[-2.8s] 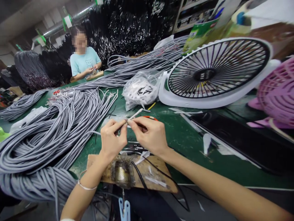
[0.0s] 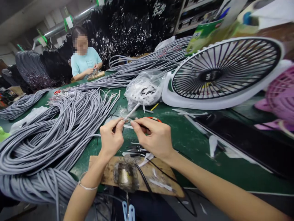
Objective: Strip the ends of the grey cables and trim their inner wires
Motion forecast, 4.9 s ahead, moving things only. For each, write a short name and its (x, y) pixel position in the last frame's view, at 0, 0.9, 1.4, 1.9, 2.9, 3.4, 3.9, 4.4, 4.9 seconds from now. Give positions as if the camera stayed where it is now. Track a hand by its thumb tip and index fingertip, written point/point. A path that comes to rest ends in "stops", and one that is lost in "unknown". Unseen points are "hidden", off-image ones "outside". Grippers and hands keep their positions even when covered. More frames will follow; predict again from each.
grey cable with stripped end: (124, 120) (125, 120) (132, 122) (124, 120) (127, 118) (132, 121) (121, 116) (132, 122) (128, 121)
left hand: (122, 121)/(127, 121) (124, 121)/(128, 122) (127, 125)/(131, 120) (121, 122)/(126, 121) (126, 120)/(128, 123) (132, 123)/(131, 128) (123, 119)/(123, 121) (134, 125)/(133, 130) (124, 124)/(128, 121)
right hand: (133, 122)/(132, 129) (134, 122)/(133, 130) (134, 123)/(132, 130) (139, 117)/(139, 120) (130, 122)/(129, 119) (136, 122)/(132, 123) (142, 114)/(140, 124) (136, 121)/(136, 132) (141, 115)/(138, 118)

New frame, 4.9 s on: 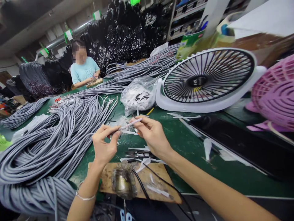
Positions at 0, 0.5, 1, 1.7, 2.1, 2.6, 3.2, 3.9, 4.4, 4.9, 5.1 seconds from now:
grey cable with stripped end: (121, 127) (120, 127) (119, 125) (119, 126) (121, 127) (122, 129) (125, 130) (127, 134) stops
left hand: (118, 130)/(121, 128) (119, 130)/(120, 128) (118, 130)/(119, 128) (119, 130)/(120, 128) (121, 131)/(122, 129) (119, 131)/(122, 128) (123, 133)/(124, 130) (122, 138)/(121, 147) (126, 137)/(113, 138) (128, 139)/(112, 135) (127, 137)/(112, 134)
right hand: (133, 121)/(131, 124) (125, 131)/(128, 122) (129, 127)/(129, 131) (127, 130)/(128, 137) (128, 129)/(128, 137) (129, 129)/(130, 135) (131, 128)/(132, 137) (137, 117)/(139, 128) (127, 134)/(124, 121) (126, 135)/(131, 123) (127, 135)/(132, 121)

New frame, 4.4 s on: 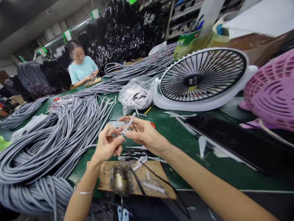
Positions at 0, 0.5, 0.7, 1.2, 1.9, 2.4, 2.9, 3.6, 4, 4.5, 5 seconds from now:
grey cable with stripped end: (124, 132) (123, 134) (123, 133) (122, 135) (123, 132) (121, 127) (118, 129) (115, 127) (116, 128) (126, 129) (111, 131)
thin black pick tool: (135, 128) (144, 124) (144, 124) (139, 122) (142, 130) (147, 131) (141, 146) (133, 167) (142, 130) (142, 128) (132, 129)
left hand: (123, 135)/(111, 137) (125, 138)/(110, 135) (124, 136)/(110, 133) (126, 142)/(119, 116) (122, 133)/(119, 120) (122, 129)/(123, 129) (117, 132)/(119, 130) (114, 129)/(117, 128) (114, 128)/(118, 133) (126, 132)/(124, 133) (108, 124)/(113, 127)
right hand: (124, 133)/(121, 120) (124, 134)/(128, 122) (124, 134)/(129, 120) (125, 132)/(126, 122) (132, 119)/(127, 115) (125, 132)/(132, 119) (149, 114)/(150, 117) (119, 158)/(118, 168) (124, 130)/(127, 130) (123, 130)/(130, 132) (121, 129)/(126, 133)

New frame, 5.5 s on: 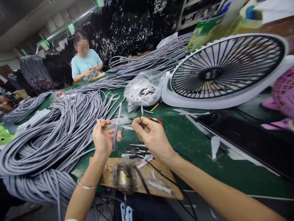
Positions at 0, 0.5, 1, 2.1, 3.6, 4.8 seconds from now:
grey cable with stripped end: (116, 129) (120, 126) (127, 127) (128, 127) (129, 132) (120, 130)
thin black pick tool: (142, 123) (149, 126) hidden hidden (171, 100) (131, 143)
left hand: (100, 115)/(103, 126) (124, 127)/(122, 125) (123, 130)/(128, 124) (117, 130)/(128, 122) (130, 135)/(118, 142) (119, 123)/(119, 129)
right hand: (131, 122)/(134, 126) (137, 122)/(143, 128) unknown

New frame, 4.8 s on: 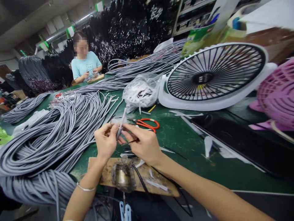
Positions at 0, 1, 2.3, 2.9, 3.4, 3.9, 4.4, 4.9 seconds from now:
grey cable with stripped end: (120, 130) (118, 137) (119, 136) (124, 128) (128, 124) (137, 121) (127, 122) (128, 123)
thin black pick tool: (130, 142) (130, 145) (139, 152) (140, 126) (147, 121) (157, 113) hidden hidden
left hand: (119, 123)/(119, 129) (107, 120)/(108, 126) (104, 117)/(105, 124) (130, 139)/(130, 118) (130, 125)/(132, 123) (138, 121)/(142, 125) (129, 119)/(135, 117) (130, 121)/(137, 119)
right hand: (126, 131)/(120, 129) (124, 137)/(120, 129) (125, 136)/(119, 140) (139, 122)/(136, 127) (148, 108)/(142, 111) (144, 114)/(142, 118) (136, 126)/(138, 139) (135, 128)/(138, 142)

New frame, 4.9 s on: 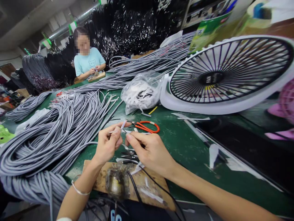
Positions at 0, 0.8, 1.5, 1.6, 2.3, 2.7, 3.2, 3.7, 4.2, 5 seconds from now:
grey cable with stripped end: (121, 128) (122, 128) (122, 129) (122, 129) (120, 127) (122, 128) (121, 128) (127, 135) (127, 130) (126, 130)
left hand: (121, 127)/(131, 124) (121, 127)/(131, 122) (121, 128)/(130, 121) (121, 127)/(130, 121) (120, 127)/(127, 120) (124, 127)/(129, 121) (121, 126)/(128, 126) (128, 137)/(130, 140) (123, 135)/(128, 133) (122, 134)/(128, 130)
right hand: (128, 135)/(130, 149) (128, 135)/(132, 151) (128, 135)/(132, 151) (128, 135)/(132, 151) (128, 134)/(134, 151) (127, 134)/(135, 151) (131, 131)/(135, 147) (131, 126)/(135, 136) (137, 127)/(135, 135) (138, 124)/(140, 129)

